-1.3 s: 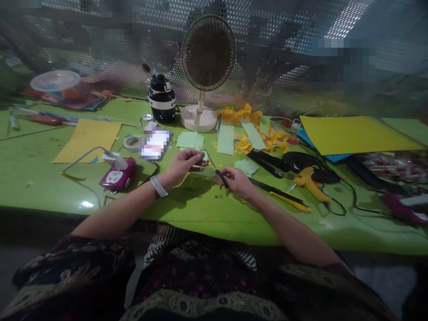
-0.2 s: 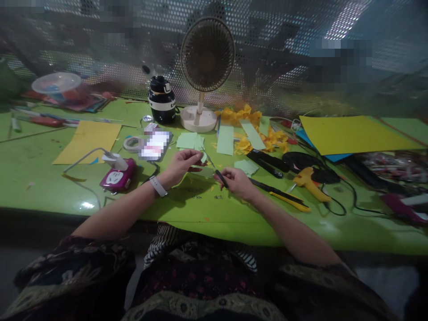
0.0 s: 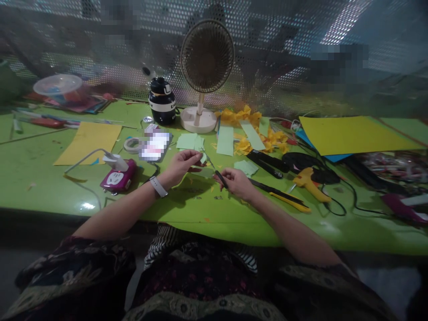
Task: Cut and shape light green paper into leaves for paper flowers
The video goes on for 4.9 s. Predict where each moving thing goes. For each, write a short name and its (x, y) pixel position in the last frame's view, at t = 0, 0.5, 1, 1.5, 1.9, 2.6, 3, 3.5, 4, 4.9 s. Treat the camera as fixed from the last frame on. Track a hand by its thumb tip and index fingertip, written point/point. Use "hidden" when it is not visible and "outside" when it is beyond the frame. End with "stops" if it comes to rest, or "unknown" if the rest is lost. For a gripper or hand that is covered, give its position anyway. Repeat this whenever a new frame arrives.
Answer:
black-handled scissors: (218, 174) (223, 169) (222, 163) (221, 163) (223, 162) (223, 162) (223, 162) (223, 168) (227, 165) (220, 173)
small light green paper leaf: (203, 158) (202, 154) (203, 159) (207, 164) (212, 168) (213, 171) (212, 170) (209, 168) (207, 165) (204, 160)
left hand: (203, 155)/(201, 158) (200, 152)/(199, 155) (200, 157)/(201, 156) (207, 164)/(209, 152) (210, 167)/(212, 155) (202, 155)/(201, 154) (211, 169)/(207, 171) (210, 166)/(204, 168) (208, 162)/(204, 165) (207, 159)/(201, 162)
right hand: (210, 177)/(218, 182) (215, 169)/(222, 174) (219, 168)/(226, 170) (221, 168)/(225, 167) (207, 172)/(207, 174) (212, 173)/(218, 177) (214, 172)/(216, 174) (223, 176)/(229, 175) (227, 177)/(229, 173) (212, 179)/(219, 177)

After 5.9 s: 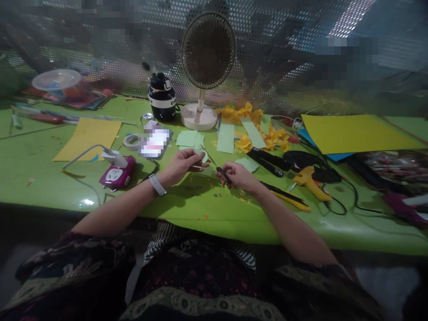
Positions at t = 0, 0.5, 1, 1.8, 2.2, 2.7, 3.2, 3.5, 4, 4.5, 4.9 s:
black-handled scissors: (219, 169) (220, 169) (224, 164) (219, 154) stops
small light green paper leaf: (204, 156) (202, 155) (203, 158) (194, 150) (191, 156) hidden hidden hidden hidden hidden hidden
light green paper piece: (201, 168) (201, 168) (201, 168) (201, 168) (213, 161) (215, 155) (208, 165) (210, 172) (213, 167) stops
left hand: (205, 155)/(199, 159) (205, 154)/(198, 159) (205, 155)/(200, 160) (194, 153)/(192, 153) (195, 158)/(190, 159) (208, 154)/(204, 162) (211, 162)/(203, 168) (214, 168)/(203, 171) (212, 167)/(216, 170) stops
right hand: (210, 176)/(221, 175) (212, 175)/(221, 175) (216, 165)/(224, 170) (213, 165)/(216, 163) (218, 164)/(221, 169) (218, 161)/(223, 166) (217, 174)/(212, 162) (214, 174)/(209, 175) (216, 167)/(218, 168) stops

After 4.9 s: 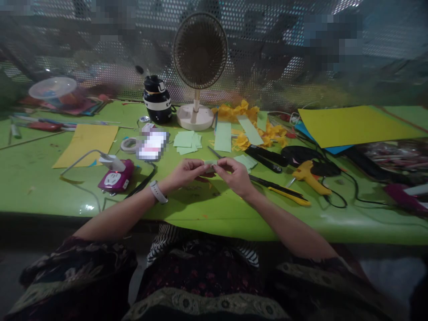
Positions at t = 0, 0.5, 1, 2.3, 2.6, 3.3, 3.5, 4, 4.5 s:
black-handled scissors: (215, 153) (215, 153) (215, 153) (215, 153) (215, 153) (221, 163) (223, 167) (226, 167) (220, 163)
light green paper piece: (210, 167) (210, 167) (211, 171) (209, 167) (209, 166) (205, 157) (205, 157) (203, 155) (199, 148)
left hand: (212, 167)/(213, 172) (212, 167)/(212, 173) (214, 173)/(213, 176) (214, 173)/(211, 179) (213, 172)/(211, 178) (207, 159)/(202, 162) (207, 160)/(201, 162) (205, 158)/(200, 160) (199, 151)/(196, 155)
right hand: (212, 167)/(215, 169) (212, 167)/(217, 165) (211, 165)/(214, 168) (209, 167)/(217, 176) (210, 166)/(213, 174) (222, 171)/(229, 170) (226, 176)/(234, 175) (232, 176)/(235, 175) (213, 169)/(220, 170)

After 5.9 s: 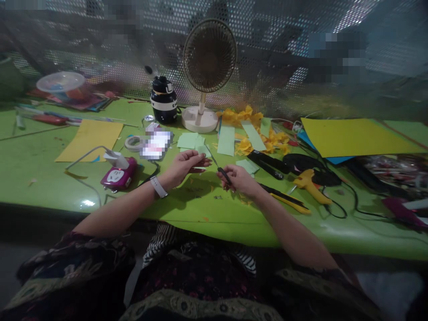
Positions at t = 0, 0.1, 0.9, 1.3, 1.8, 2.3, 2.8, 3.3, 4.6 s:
light green paper piece: (204, 152) (204, 152) (206, 155) (206, 156) (205, 155) (204, 154) (204, 154) (209, 164) (209, 163)
left hand: (205, 155)/(202, 158) (205, 154)/(202, 158) (205, 156)/(203, 158) (205, 156)/(204, 158) (203, 155)/(202, 156) (201, 154)/(200, 155) (201, 153)/(200, 154) (208, 164)/(206, 160) (205, 156)/(201, 157)
right hand: (211, 173)/(222, 177) (211, 173)/(221, 178) (212, 174)/(222, 177) (213, 174)/(223, 176) (215, 174)/(224, 176) (214, 174)/(226, 176) (218, 168)/(225, 172) (211, 176)/(222, 177) (211, 175)/(219, 178)

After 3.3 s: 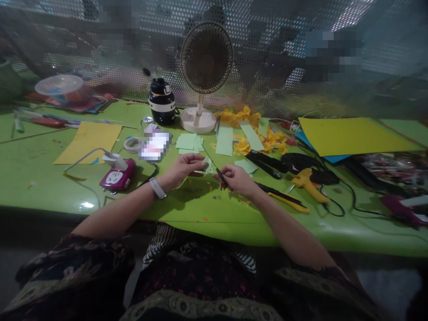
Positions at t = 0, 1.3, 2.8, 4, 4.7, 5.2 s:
left hand: (207, 164)/(205, 161) (204, 157)/(200, 158) (202, 155)/(198, 157) (204, 158)/(201, 160) stops

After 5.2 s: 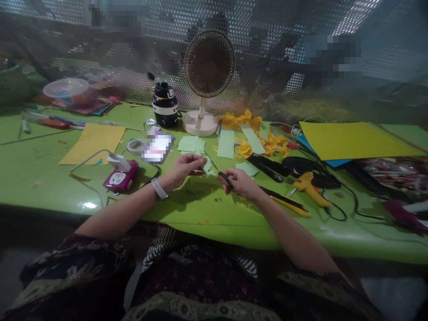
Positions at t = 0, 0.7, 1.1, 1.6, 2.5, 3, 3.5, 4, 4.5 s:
black-handled scissors: (221, 174) (224, 168) (224, 167) (225, 168) (215, 163) (215, 163) hidden hidden hidden
light green paper piece: (207, 164) (204, 160) (210, 170) (208, 168) (192, 152) (188, 145) (193, 153) (208, 165) (210, 164)
left hand: (207, 161)/(203, 162) (201, 154)/(201, 159) (207, 166)/(202, 161) (205, 165)/(202, 156) (197, 152)/(189, 150) (194, 150)/(190, 141) (200, 157)/(197, 150) (208, 165)/(206, 158) (208, 163)/(207, 156)
right hand: (211, 179)/(223, 181) (217, 174)/(227, 175) (224, 173)/(229, 174) (216, 172)/(222, 174) (216, 172)/(216, 172) (199, 174)/(200, 171) (202, 172)/(204, 171) (210, 167)/(212, 167) (210, 162)/(215, 167)

